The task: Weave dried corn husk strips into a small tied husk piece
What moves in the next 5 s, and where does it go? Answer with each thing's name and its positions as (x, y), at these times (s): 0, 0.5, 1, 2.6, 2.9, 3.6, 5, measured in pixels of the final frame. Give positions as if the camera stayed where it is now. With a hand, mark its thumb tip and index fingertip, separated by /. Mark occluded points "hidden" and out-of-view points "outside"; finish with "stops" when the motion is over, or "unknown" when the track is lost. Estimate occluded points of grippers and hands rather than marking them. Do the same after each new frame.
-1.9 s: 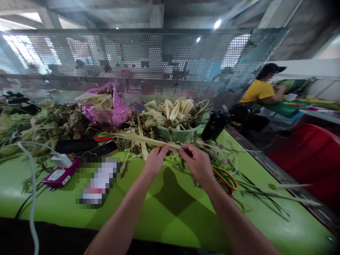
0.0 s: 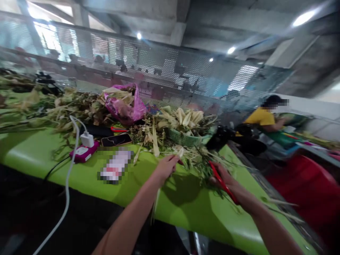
bunch of dried corn husk strips: (163, 181) (161, 183) (160, 184) hidden (162, 187) (179, 162) (200, 139)
scissors with red and yellow handles: (219, 177) (209, 178) (208, 179) (215, 180) stops
right hand: (209, 176)/(207, 163) (201, 181)/(198, 167) (200, 180)/(197, 167) (119, 171)/(117, 173) (158, 147)/(157, 145) (201, 148)/(201, 148) (193, 152)/(193, 156)

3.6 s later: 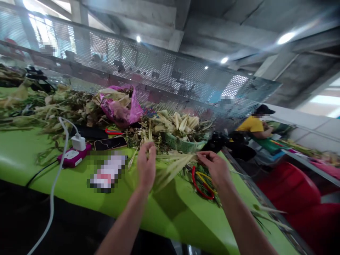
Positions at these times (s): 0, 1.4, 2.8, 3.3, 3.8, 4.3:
bunch of dried corn husk strips: (174, 169) (197, 145) (201, 155) (198, 155) stops
left hand: (155, 148)/(154, 144) (185, 159)/(182, 167) (185, 161)/(184, 169) stops
right hand: (197, 154)/(197, 155) (189, 159)/(189, 162) (192, 158)/(190, 159) stops

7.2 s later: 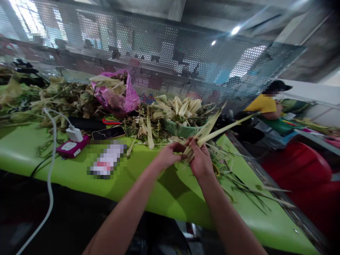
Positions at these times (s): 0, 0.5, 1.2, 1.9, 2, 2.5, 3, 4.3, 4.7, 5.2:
bunch of dried corn husk strips: (202, 136) (187, 138) (178, 135) (159, 134) (158, 134) (155, 135) (155, 135) (158, 137) (158, 134) (157, 132)
left hand: (186, 157)/(184, 151) (179, 143)/(177, 140) (184, 146)/(186, 146) (161, 131)/(165, 133) (161, 131)/(164, 132) (157, 131)/(159, 132) (160, 132)/(161, 132) (160, 131)/(163, 130) (163, 132)/(166, 134) (163, 131)/(165, 134)
right hand: (192, 142)/(191, 140) (175, 149)/(174, 145) (168, 155)/(169, 150) (169, 153)/(166, 150) (170, 152)/(166, 151) (168, 155)/(167, 150) (169, 154)/(166, 151) (169, 154)/(169, 160) (168, 153)/(167, 156) (164, 157)/(162, 157)

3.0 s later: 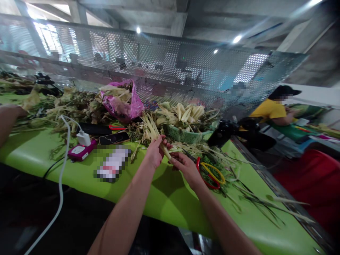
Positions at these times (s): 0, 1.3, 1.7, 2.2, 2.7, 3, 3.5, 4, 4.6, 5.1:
bunch of dried corn husk strips: (158, 140) (161, 142) (161, 139) (160, 137) (158, 139) (171, 144) (177, 145) (178, 145) (164, 142) (154, 137)
scissors with red and yellow handles: (209, 173) (209, 173) (209, 173) (209, 173) (209, 173) (209, 173) (209, 173) (209, 173) (209, 173) (202, 170)
left hand: (163, 137)/(164, 137) (163, 136)/(166, 135) (166, 137)/(169, 139) (166, 136)/(168, 139) (158, 131)/(162, 138) (173, 138)/(171, 147) (180, 142)/(176, 151) (181, 142)/(177, 151) (167, 135)/(167, 145) (160, 131)/(157, 140)
right hand: (172, 159)/(169, 156) (171, 159)/(172, 165) (171, 158)/(170, 161) (167, 161)/(165, 162) unknown

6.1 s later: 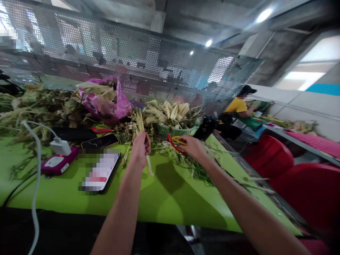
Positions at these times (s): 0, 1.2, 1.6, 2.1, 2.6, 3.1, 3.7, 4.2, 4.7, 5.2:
bunch of dried corn husk strips: (143, 139) (149, 141) (154, 145) (168, 150) (170, 149) (168, 150) (166, 148) (167, 148) (167, 146) (174, 148)
thin husk tying strip: hidden hidden (167, 142) (185, 146) (190, 150) (179, 155) (180, 158) (244, 184) (175, 155) (179, 148)
left hand: (146, 130)/(147, 139) (153, 132)/(153, 141) (159, 135)/(158, 143) (173, 143)/(172, 151) (175, 145)/(173, 154) (174, 143)/(173, 152) (171, 142)/(171, 151) (172, 142)/(171, 151) (173, 142)/(171, 151) (178, 145)/(176, 155)
right hand: (180, 146)/(178, 141) (166, 148)/(167, 148) (175, 145)/(175, 143) (194, 141)/(193, 138) (201, 149)/(198, 146) (184, 155)/(184, 156) (186, 157)/(185, 159) (253, 177)/(243, 186) (176, 163)/(176, 161) (183, 146)/(184, 147)

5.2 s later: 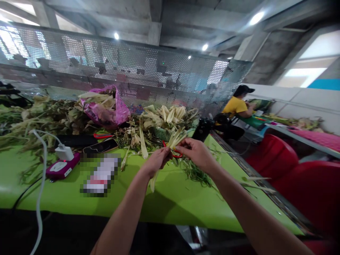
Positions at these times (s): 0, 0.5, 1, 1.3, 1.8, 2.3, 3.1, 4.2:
bunch of dried corn husk strips: (168, 150) (173, 151) (169, 149) (186, 166) (172, 152) (171, 165) (173, 166) (178, 162)
thin husk tying strip: (173, 149) (174, 146) (182, 157) (190, 155) (177, 159) (181, 167) (179, 168) (176, 163)
left hand: (171, 146)/(170, 156) (174, 148)/(172, 156) (169, 148)/(168, 155) (184, 167)/(180, 173) (174, 152)/(172, 157) (174, 161)/(174, 165) (172, 165)/(173, 170) (175, 159)/(174, 163)
right hand: (176, 147)/(178, 149) (176, 144)/(177, 148) (190, 156)/(191, 159) (197, 152)/(195, 153) (187, 165)/(181, 164) (191, 172)/(184, 171) (188, 173)/(180, 172) (182, 165)/(179, 164)

